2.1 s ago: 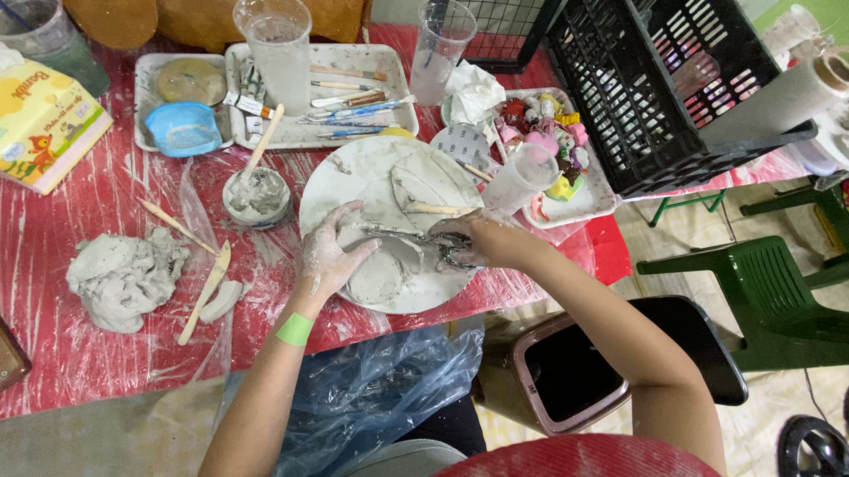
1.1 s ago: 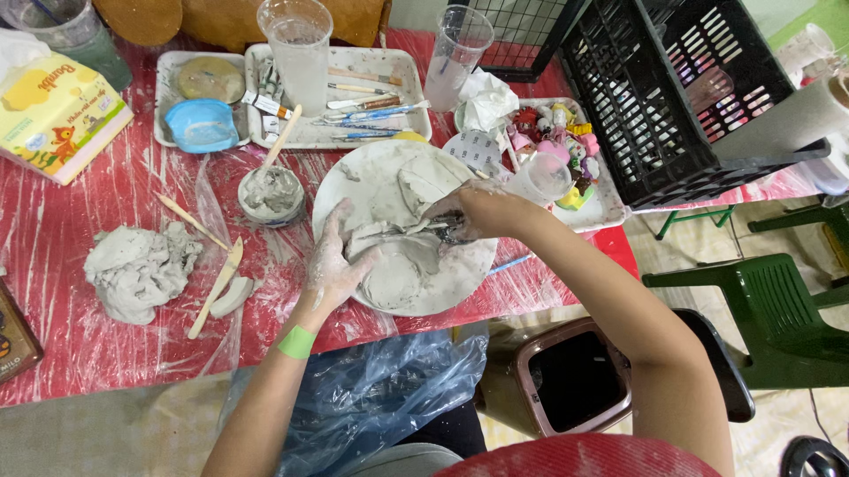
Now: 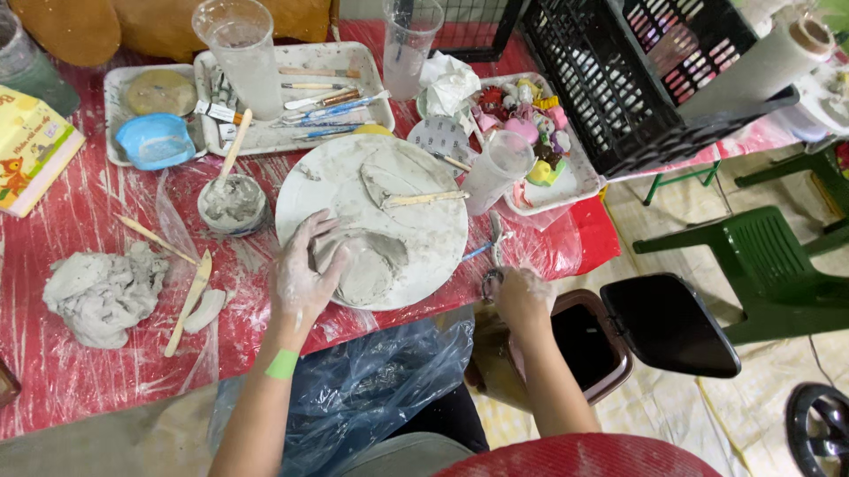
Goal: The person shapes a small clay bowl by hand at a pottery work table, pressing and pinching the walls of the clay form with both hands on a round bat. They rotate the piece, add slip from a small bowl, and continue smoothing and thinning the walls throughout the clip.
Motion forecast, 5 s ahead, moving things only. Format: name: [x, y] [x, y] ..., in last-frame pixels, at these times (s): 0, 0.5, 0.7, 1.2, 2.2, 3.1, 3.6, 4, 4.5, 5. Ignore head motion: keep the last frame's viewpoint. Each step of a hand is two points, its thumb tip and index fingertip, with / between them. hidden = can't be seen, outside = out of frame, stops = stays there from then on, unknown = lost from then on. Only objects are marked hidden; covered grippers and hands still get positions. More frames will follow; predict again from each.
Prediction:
small gray clay bowl: [363, 266] [357, 269] [357, 270] [358, 272] [353, 274] [390, 268] [386, 270] [390, 268] [381, 272] [376, 270]
left hand: [343, 249]/[323, 215] [346, 247]/[325, 226] [354, 253]/[328, 225] [358, 242]/[357, 227] [365, 266]/[393, 250] [353, 262]/[349, 232] [364, 292]/[344, 267] [370, 294]/[349, 269] [355, 306]/[350, 289] [341, 272]/[332, 250]
right hand: [493, 277]/[504, 264] [390, 278]/[400, 258] [395, 279]/[401, 258] [395, 281]/[397, 277] [380, 282]/[392, 269] [419, 250]/[418, 233] [418, 259]/[414, 228] [408, 259]/[410, 229] [409, 265]/[417, 242] [410, 261]/[415, 245]

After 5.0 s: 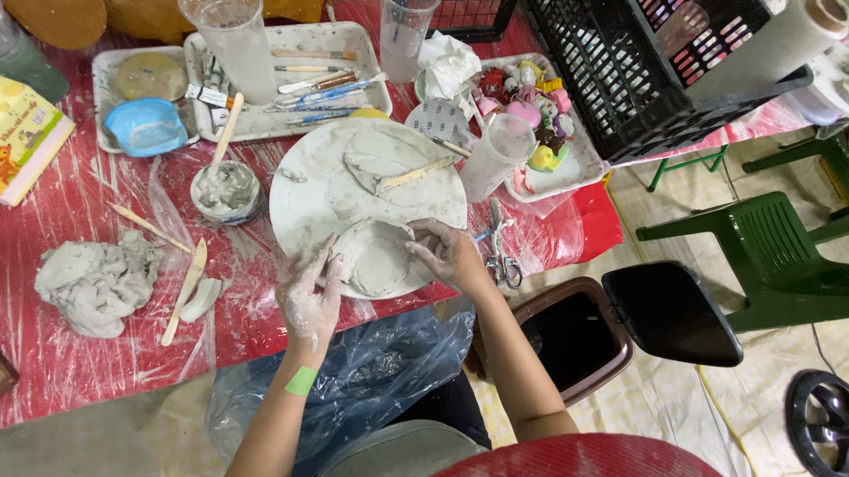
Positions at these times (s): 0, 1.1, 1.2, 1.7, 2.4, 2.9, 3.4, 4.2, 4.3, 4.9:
left hand: [339, 260]/[330, 237] [337, 251]/[329, 224] [332, 248]/[317, 217] [345, 237]/[340, 218] [349, 247]/[337, 227] [347, 252]/[342, 235] [352, 253]/[348, 236] [342, 258]/[351, 231] [353, 253]/[351, 227] [368, 237]/[350, 205]
right hand: [409, 248]/[414, 232] [391, 242]/[395, 213] [390, 242]/[394, 202] [379, 233]/[380, 205] [362, 243]/[363, 224] [369, 246]/[352, 218] [375, 234]/[354, 221] [379, 253]/[371, 222] [388, 236]/[390, 203] [391, 222]/[384, 209]

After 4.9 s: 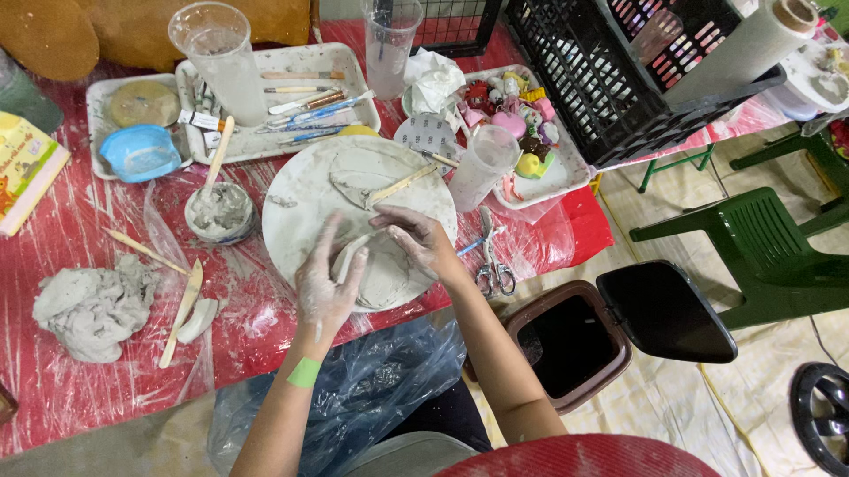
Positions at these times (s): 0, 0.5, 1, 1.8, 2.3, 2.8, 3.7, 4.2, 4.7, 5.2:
left hand: [363, 251]/[344, 220] [351, 258]/[335, 227] [346, 261]/[332, 222] [338, 281]/[316, 227] [374, 317]/[318, 240] [374, 321]/[322, 253] [351, 305]/[324, 244] [336, 291]/[331, 256] [365, 319]/[332, 255] [315, 236]/[371, 217]
right hand: [386, 235]/[378, 222] [388, 242]/[381, 207] [388, 240]/[383, 204] [428, 241]/[445, 193] [384, 316]/[416, 232] [385, 319]/[414, 240] [393, 285]/[411, 217] [400, 259]/[398, 232] [407, 248]/[406, 219] [385, 312]/[401, 265]

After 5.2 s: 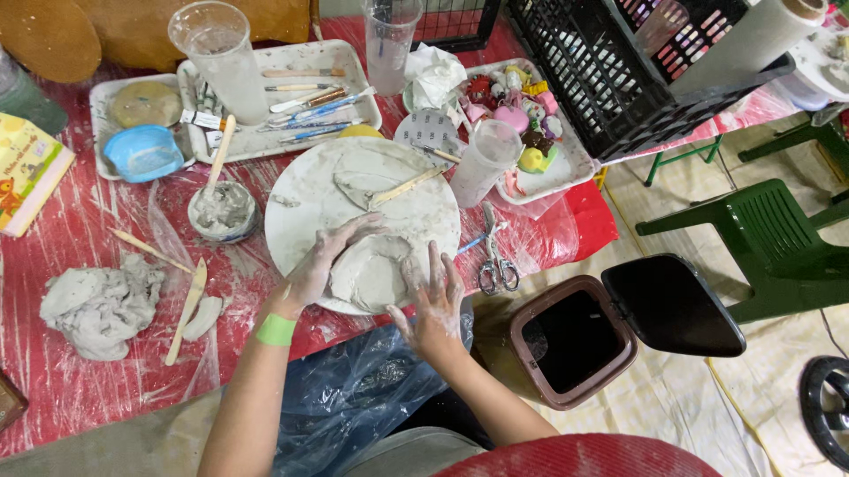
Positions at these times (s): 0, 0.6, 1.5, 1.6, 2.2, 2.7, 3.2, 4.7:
small gray clay bowl: [373, 272] [417, 249] [405, 260] [409, 258] [401, 261] [403, 260] [405, 260] [363, 271]
left hand: [318, 234]/[374, 214] [369, 228]/[385, 189] [350, 222]/[395, 193] [354, 222]/[400, 193] [350, 230]/[398, 197] [353, 233]/[400, 194] [356, 232]/[403, 195] [341, 278]/[321, 244]
right hand: [389, 309]/[404, 262] [415, 261]/[431, 225] [421, 270]/[423, 241] [405, 277]/[415, 240] [419, 277]/[407, 251] [402, 284]/[406, 246] [425, 278]/[425, 246] [377, 257]/[372, 213]

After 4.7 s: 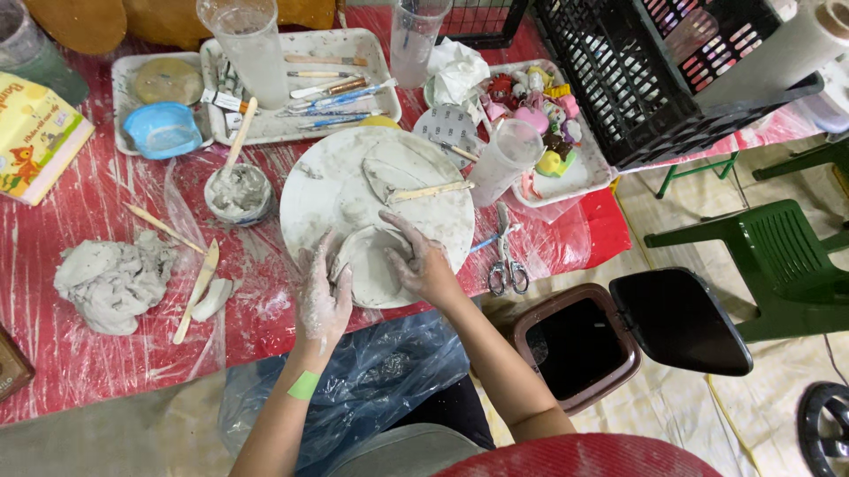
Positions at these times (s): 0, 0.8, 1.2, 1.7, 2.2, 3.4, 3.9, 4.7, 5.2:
left hand: [348, 268]/[331, 233] [352, 272]/[344, 246] [364, 275]/[339, 237] [360, 272]/[345, 237] [358, 303]/[300, 264] [344, 261]/[344, 229] [365, 289]/[318, 221] [343, 253]/[341, 213] [350, 261]/[346, 238]
right hand: [386, 250]/[384, 206] [370, 247]/[359, 226] [373, 246]/[358, 226] [385, 233]/[362, 232] [396, 232]/[360, 232] [387, 257]/[375, 228] [477, 248]/[483, 232] [441, 273]/[455, 246] [366, 249]/[363, 232]

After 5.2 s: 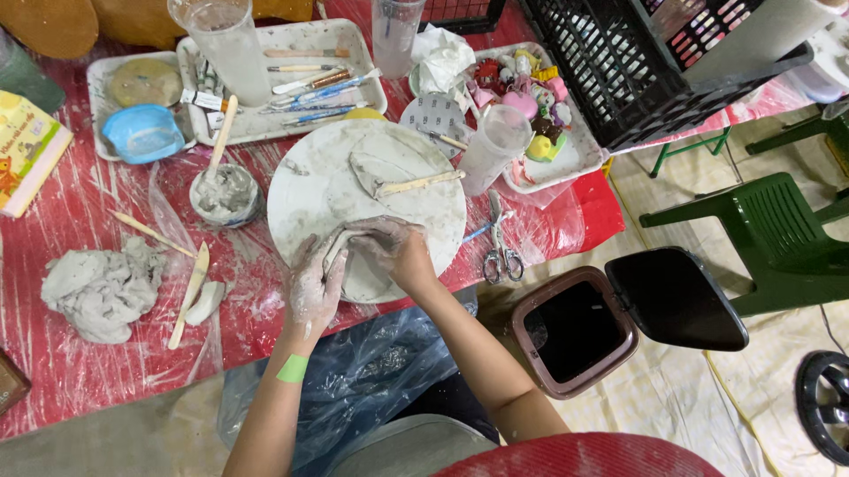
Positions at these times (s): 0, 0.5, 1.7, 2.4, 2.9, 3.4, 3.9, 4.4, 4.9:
small gray clay bowl: [363, 264] [360, 266] [365, 265] [352, 261] [335, 250] [335, 250] [335, 250] [335, 250] [347, 257]
clay-smeared wooden modeling tool: [421, 183] [421, 183] [421, 183] [433, 215] [270, 322] [310, 293] [402, 231] [390, 299] [384, 299]
left hand: [344, 257]/[340, 234] [373, 294]/[310, 248] [381, 309]/[310, 231] [350, 286]/[312, 223] [312, 301]/[315, 294] [106, 285]/[120, 280] [144, 261]/[112, 228] [202, 271]/[88, 242] [361, 304]/[313, 227]
right hand: [360, 244]/[356, 227] [373, 244]/[362, 213] [435, 204]/[432, 186] [448, 219]/[452, 207] [334, 311]/[333, 295] [364, 290]/[362, 279] [423, 241]/[430, 235] [435, 293]/[429, 280] [440, 298]/[423, 287]

